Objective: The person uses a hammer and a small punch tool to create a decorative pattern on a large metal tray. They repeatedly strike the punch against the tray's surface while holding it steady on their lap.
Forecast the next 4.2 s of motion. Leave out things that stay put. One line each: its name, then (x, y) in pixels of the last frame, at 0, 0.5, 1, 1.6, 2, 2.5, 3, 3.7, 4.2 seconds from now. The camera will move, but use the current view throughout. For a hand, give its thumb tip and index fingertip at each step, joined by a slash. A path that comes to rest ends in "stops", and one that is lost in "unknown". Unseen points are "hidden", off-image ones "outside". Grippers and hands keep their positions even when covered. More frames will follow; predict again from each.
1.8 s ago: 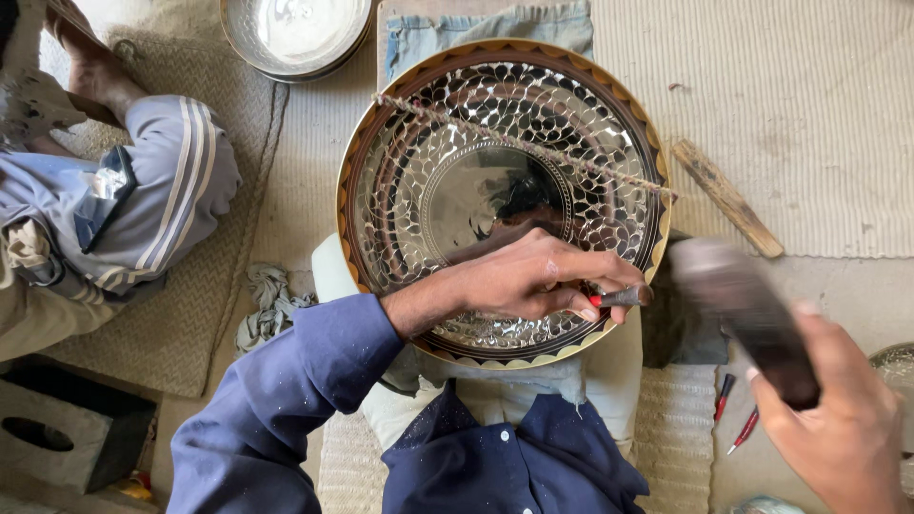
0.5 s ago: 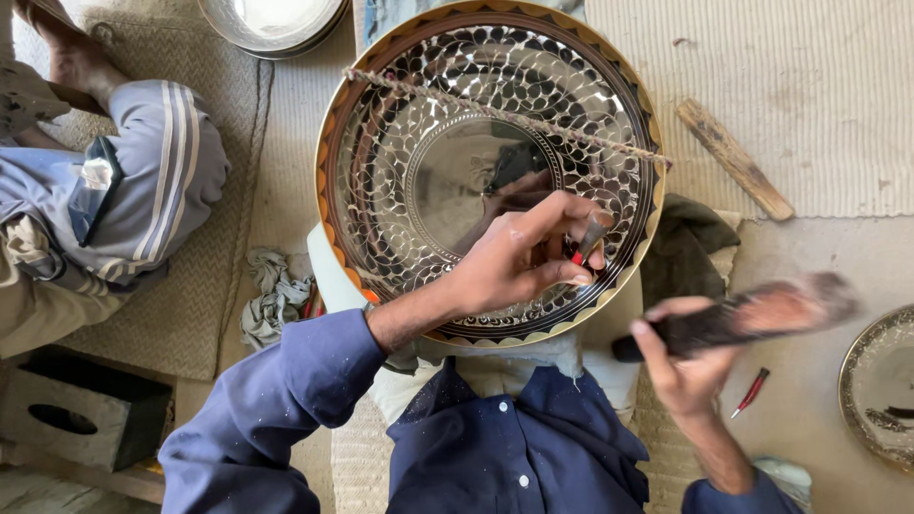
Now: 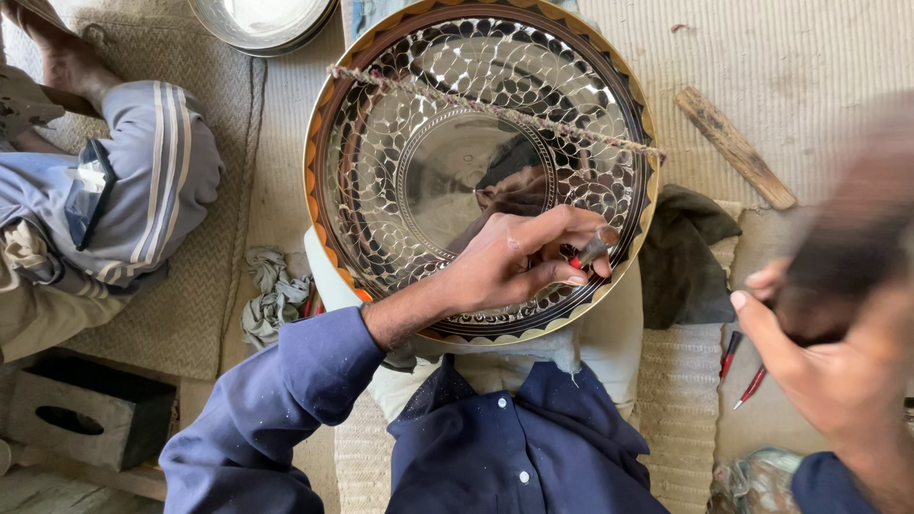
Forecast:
dark wooden mallet stick: (854, 236) (837, 192) (733, 218) (719, 220) (713, 224) (797, 184) (704, 235) (761, 313) (765, 133)
small metal punch with red band: (590, 250) (590, 234) (593, 239) (595, 236) (595, 238) (599, 240) (592, 249) (414, 264) (433, 282)
left hand: (583, 278)/(609, 229) (583, 267)/(603, 212) (578, 264)/(598, 207) (579, 264)/(604, 209) (572, 261)/(608, 209) (578, 264)/(607, 211) (577, 269)/(608, 216) (443, 277)/(404, 240) (451, 281)/(418, 266)
right hand: (750, 299)/(785, 269) (782, 287)/(805, 269) (770, 286)/(776, 179) (779, 280)/(793, 184) (778, 277)/(796, 192) (771, 277)/(803, 186) (784, 282)/(776, 193) (659, 305)/(728, 276) (657, 221)/(714, 200)

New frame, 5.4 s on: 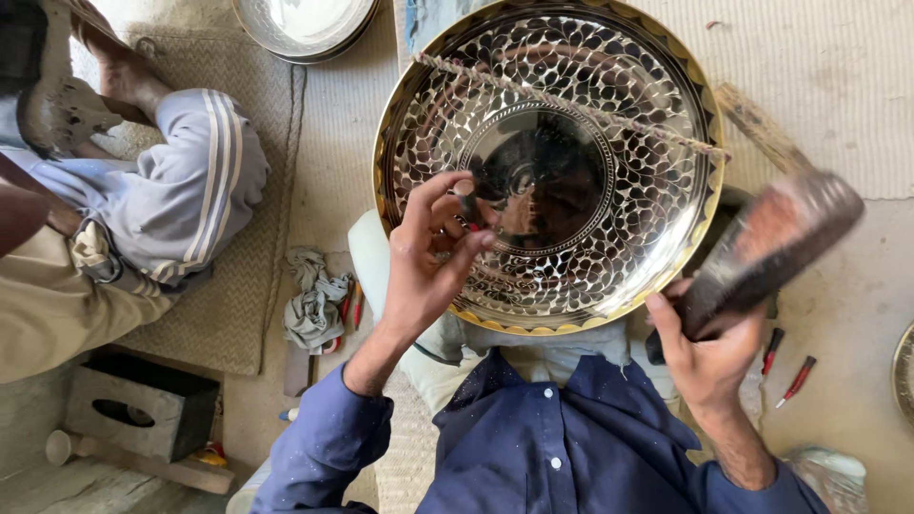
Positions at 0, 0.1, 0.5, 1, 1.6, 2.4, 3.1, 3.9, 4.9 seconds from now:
dark wooden mallet stick: (757, 260) (755, 295) (791, 262) (631, 239) (798, 195) (607, 229) (639, 203) (616, 245) (637, 262)
small metal punch with red band: (468, 210) (475, 217) (502, 240) (506, 237) (501, 227) (498, 230) (505, 227) (496, 228) (535, 238)
left hand: (485, 238)/(461, 178) (491, 248)/(475, 185) (496, 262)/(504, 216) (493, 255)/(512, 209) (502, 252)/(501, 203) (491, 246)/(503, 199) (483, 244)/(509, 198) (490, 243)/(504, 198) (516, 255)/(551, 222)
right hand: (656, 300)/(684, 290) (659, 308)/(681, 309) (708, 325)/(767, 294) (683, 307)/(681, 226) (709, 272)/(737, 248) (697, 274)/(646, 210) (693, 272)/(690, 176) (687, 297)/(656, 222) (687, 325)/(691, 273)

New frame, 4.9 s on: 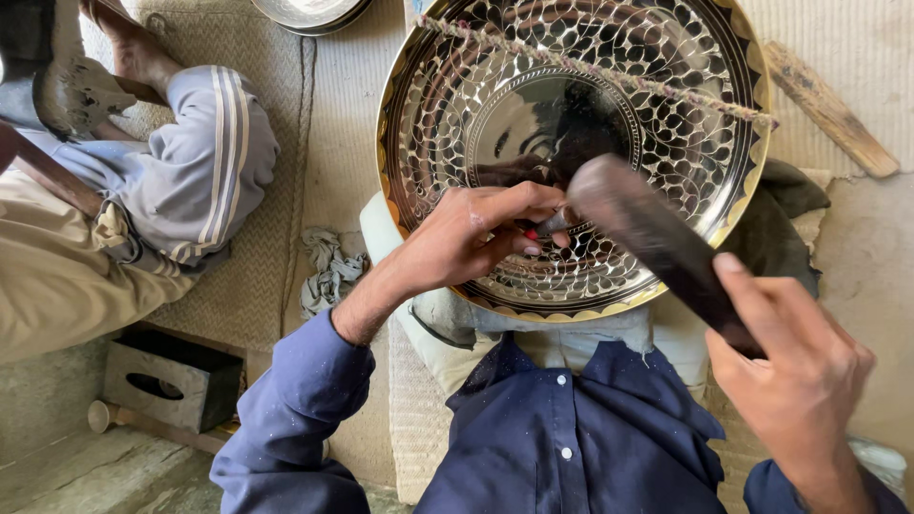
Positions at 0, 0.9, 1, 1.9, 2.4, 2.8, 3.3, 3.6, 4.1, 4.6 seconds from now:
dark wooden mallet stick: (665, 250) (717, 210) (653, 234) (727, 201) (674, 237) (770, 269) (835, 304) (739, 193) (669, 211) (751, 200)
small metal punch with red band: (551, 224) (550, 218) (541, 223) (552, 221) (554, 222) (535, 188) (552, 209) (553, 210) (544, 204) (557, 208)
left hand: (531, 242)/(568, 208) (527, 232)/(560, 196) (525, 231)/(563, 192) (536, 237)/(565, 199) (537, 242)/(566, 197) (542, 217)/(543, 171) (539, 232)/(564, 177) (544, 235)/(564, 190) (547, 226)/(557, 185) (551, 233)/(567, 188)
right hand: (719, 319)/(726, 264) (712, 301)/(767, 205) (741, 286)/(708, 215) (726, 295)/(778, 192) (750, 289)/(732, 209) (695, 301)/(760, 262) (736, 293)/(805, 270) (739, 271)/(816, 183) (742, 289)/(740, 206) (749, 270)/(793, 212)

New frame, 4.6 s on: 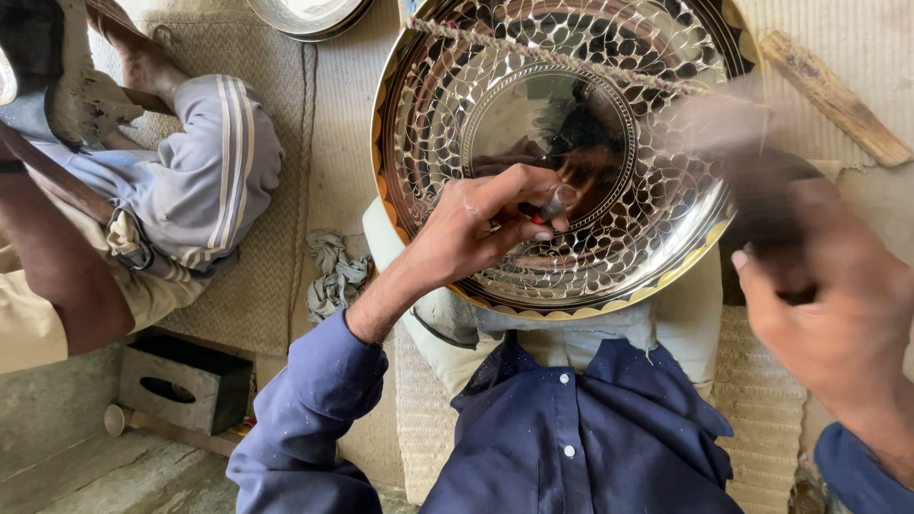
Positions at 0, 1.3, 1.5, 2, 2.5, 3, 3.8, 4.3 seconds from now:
dark wooden mallet stick: (750, 193) (665, 205) (667, 206) (700, 190) (763, 302) (697, 225) (635, 197) (644, 202)
small metal punch with red band: (553, 206) (549, 208) (551, 208) (552, 209) (517, 233) stops
left hand: (548, 231)/(562, 186) (537, 223)/(561, 183) (541, 226)/(560, 184) (537, 226)/(558, 187) (536, 262)/(511, 209) (531, 261)/(511, 212) (531, 261)/(510, 206) (533, 261)/(515, 205)
right hand: (750, 263)/(793, 204) (747, 264)/(718, 177) (746, 259)/(723, 177) (742, 264)/(748, 176) (686, 314)/(719, 306) (718, 297)/(747, 196) (760, 225)/(651, 173) (768, 236)/(665, 173)

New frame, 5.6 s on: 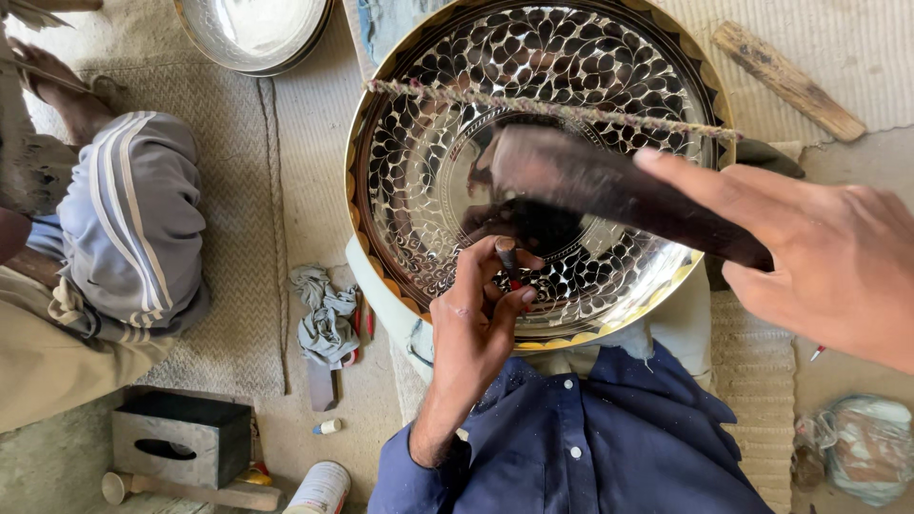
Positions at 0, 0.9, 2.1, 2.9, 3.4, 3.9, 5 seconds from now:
dark wooden mallet stick: (628, 193) (645, 217) (666, 207) (665, 211) (671, 196) (661, 221) (662, 213)
small metal punch with red band: (510, 266) (523, 270) (526, 264) (524, 263) (520, 261) (526, 262) (529, 260)
left hand: (526, 291)/(505, 240) (531, 294)/(518, 242) (529, 291)/(527, 232) (529, 292)/(527, 236) (527, 286)/(519, 238) (532, 285)/(527, 240) (531, 283)/(536, 234)
right hand: (744, 247)/(658, 158) (784, 248)/(675, 179) (744, 273)/(703, 185) (759, 268)/(701, 185) (752, 249)/(712, 171) (770, 266)/(691, 195) (725, 279)/(703, 179)

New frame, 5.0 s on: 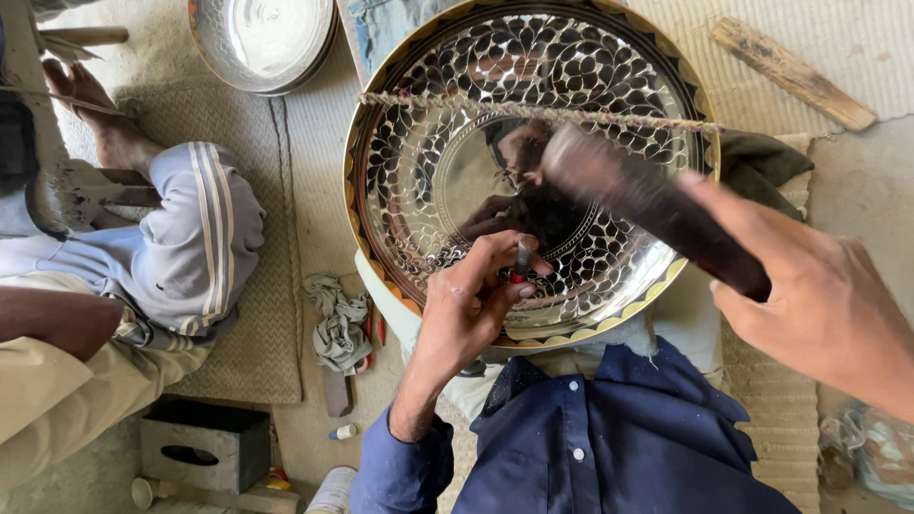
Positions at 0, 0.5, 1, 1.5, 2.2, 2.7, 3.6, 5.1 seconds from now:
dark wooden mallet stick: (657, 210) (632, 243) (650, 209) (697, 163) (647, 217) (634, 241) (646, 211) (652, 186)
left hand: (526, 284)/(528, 236) (524, 285)/(525, 234) (523, 284)/(525, 237) (520, 281)/(513, 240) stops
right hand: (725, 274)/(695, 175) (751, 263)/(656, 221) (722, 268)/(690, 172) (727, 251)/(752, 141) (748, 258)/(692, 178) (744, 280)/(657, 220) (722, 271)/(688, 181) (722, 244)/(692, 161)

